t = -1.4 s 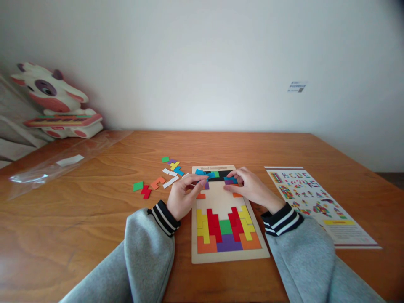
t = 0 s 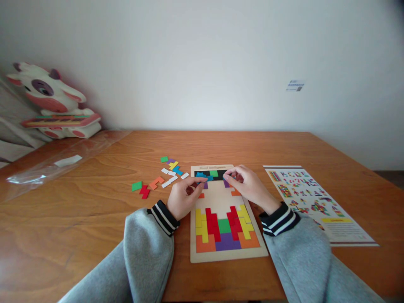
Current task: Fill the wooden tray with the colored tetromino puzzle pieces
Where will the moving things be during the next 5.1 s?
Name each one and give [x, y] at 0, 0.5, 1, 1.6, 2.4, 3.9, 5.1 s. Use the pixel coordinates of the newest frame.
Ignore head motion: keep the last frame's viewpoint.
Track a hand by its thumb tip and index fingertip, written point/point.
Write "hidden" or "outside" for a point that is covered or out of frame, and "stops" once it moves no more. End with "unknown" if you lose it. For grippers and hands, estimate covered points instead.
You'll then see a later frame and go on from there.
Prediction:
blue L-shaped puzzle piece: [205, 176] [204, 179] [198, 174] [197, 176] [202, 179] hidden [212, 189]
blue L-shaped puzzle piece: [224, 174] [218, 169] [227, 174] [233, 168] [225, 167] [233, 159] [219, 187]
left hand: [205, 185]/[207, 182] [207, 185]/[206, 175] [204, 180]/[200, 171] [202, 177]/[197, 176] [206, 181]/[203, 180] [179, 178]/[179, 170] [207, 196]/[214, 186]
right hand: [226, 177]/[225, 176] [223, 174]/[224, 179] [230, 172]/[238, 176] [232, 167]/[238, 170] [226, 171]/[225, 164] [232, 165]/[233, 162] [211, 195]/[207, 186]

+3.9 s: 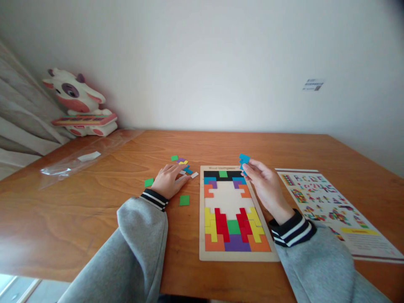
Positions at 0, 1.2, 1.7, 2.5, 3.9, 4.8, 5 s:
blue L-shaped puzzle piece: hidden [222, 188] [215, 186] [213, 184] [223, 183] stops
blue L-shaped puzzle piece: [244, 160] [229, 187] [238, 168] [237, 173] [235, 180] [228, 186] [228, 186]
left hand: [189, 177]/[188, 168] [216, 195]/[224, 185] [211, 189]/[213, 184] [209, 184]/[214, 179] [225, 201]/[230, 193] [223, 198]/[228, 194] [222, 197]/[227, 193]
right hand: [243, 166]/[243, 162] [221, 195]/[216, 186] [238, 170]/[238, 167] [237, 170]/[238, 171] [235, 181]/[229, 179] [228, 196]/[229, 191] [228, 195]/[229, 189]

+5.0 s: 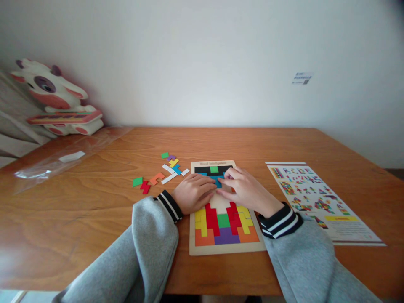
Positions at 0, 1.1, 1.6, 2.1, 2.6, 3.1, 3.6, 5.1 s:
blue L-shaped puzzle piece: [214, 179] [211, 187] stops
wooden puzzle tray: [222, 202] [222, 202] [222, 202] [222, 202] [222, 202] [216, 201] [215, 208] [212, 214]
left hand: [213, 194]/[218, 189] [191, 180]/[195, 169] [190, 180]/[194, 170] [189, 181]/[196, 170] [191, 184]/[199, 176] [200, 247]/[205, 217] [199, 263]/[206, 235] [196, 277]/[201, 248]
right hand: [218, 191]/[220, 185] [232, 172]/[228, 163] [213, 190]/[216, 166] [229, 170]/[226, 164] [230, 171]/[229, 161] [230, 245]/[225, 211] [225, 260]/[223, 231] [202, 225]/[202, 205]

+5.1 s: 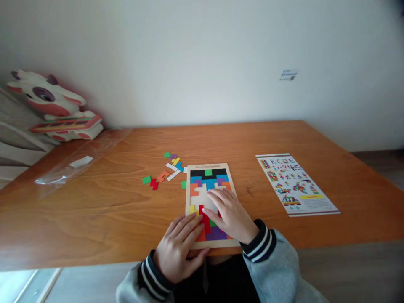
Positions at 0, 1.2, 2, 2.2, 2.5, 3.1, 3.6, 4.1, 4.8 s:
small white rectangular piece: [170, 178] [170, 178] [170, 178] [170, 178] [170, 178] [170, 178] hidden hidden [178, 188]
small white rectangular piece: [174, 168] [174, 168] [174, 168] [174, 168] [174, 168] [174, 168] hidden hidden [170, 176]
left hand: [202, 246]/[205, 226] [201, 246]/[204, 225] [201, 244]/[196, 213] [194, 224]/[190, 199] [188, 210]/[187, 189] [167, 177]/[167, 167] [174, 185]/[173, 172] [176, 178]/[179, 171] [175, 189]/[180, 187]
right hand: [205, 210]/[204, 195] [228, 215]/[224, 199] [231, 229]/[235, 205] [231, 227]/[233, 204] [231, 227]/[233, 204] [232, 227]/[233, 204] [231, 227]/[232, 204] [223, 219]/[224, 197] [225, 217]/[226, 195]

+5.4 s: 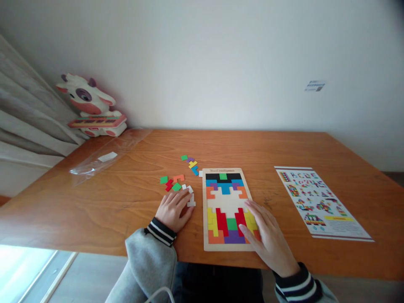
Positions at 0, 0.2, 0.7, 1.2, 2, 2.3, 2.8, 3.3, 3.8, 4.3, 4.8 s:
small white rectangular piece: [191, 204] [191, 204] [192, 208] hidden hidden hidden hidden hidden hidden [196, 202] [214, 222]
left hand: [190, 206]/[194, 195] [191, 205]/[192, 195] [194, 210]/[195, 201] [193, 208]/[197, 202] [190, 210]/[193, 206] [189, 209]/[194, 206] [195, 201]/[200, 199] [192, 200]/[195, 197] [192, 201]/[193, 196] [193, 203]/[195, 197] [210, 226]/[212, 222]
right hand: [243, 226]/[246, 204] [243, 226]/[246, 203] [243, 226]/[246, 204] [244, 226]/[246, 204] [245, 226]/[247, 204] [244, 226]/[247, 203] [245, 226]/[247, 204] [244, 226]/[247, 204] [245, 226]/[248, 202] [245, 224]/[251, 201] [231, 232]/[227, 220]

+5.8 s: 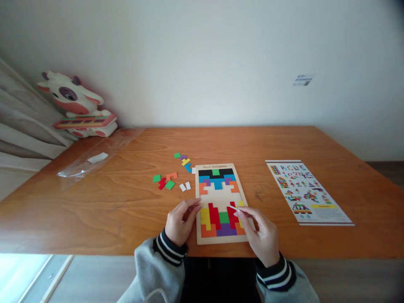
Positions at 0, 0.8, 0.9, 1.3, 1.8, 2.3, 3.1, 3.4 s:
small white rectangular piece: [198, 202] hidden hidden hidden [175, 203] stops
left hand: [199, 207]/[200, 201] [196, 205]/[198, 202] [191, 202]/[194, 200] [184, 201]/[185, 199] [173, 198]/[173, 189] [172, 201]/[172, 190] [170, 201]/[176, 193] [170, 201]/[175, 193]

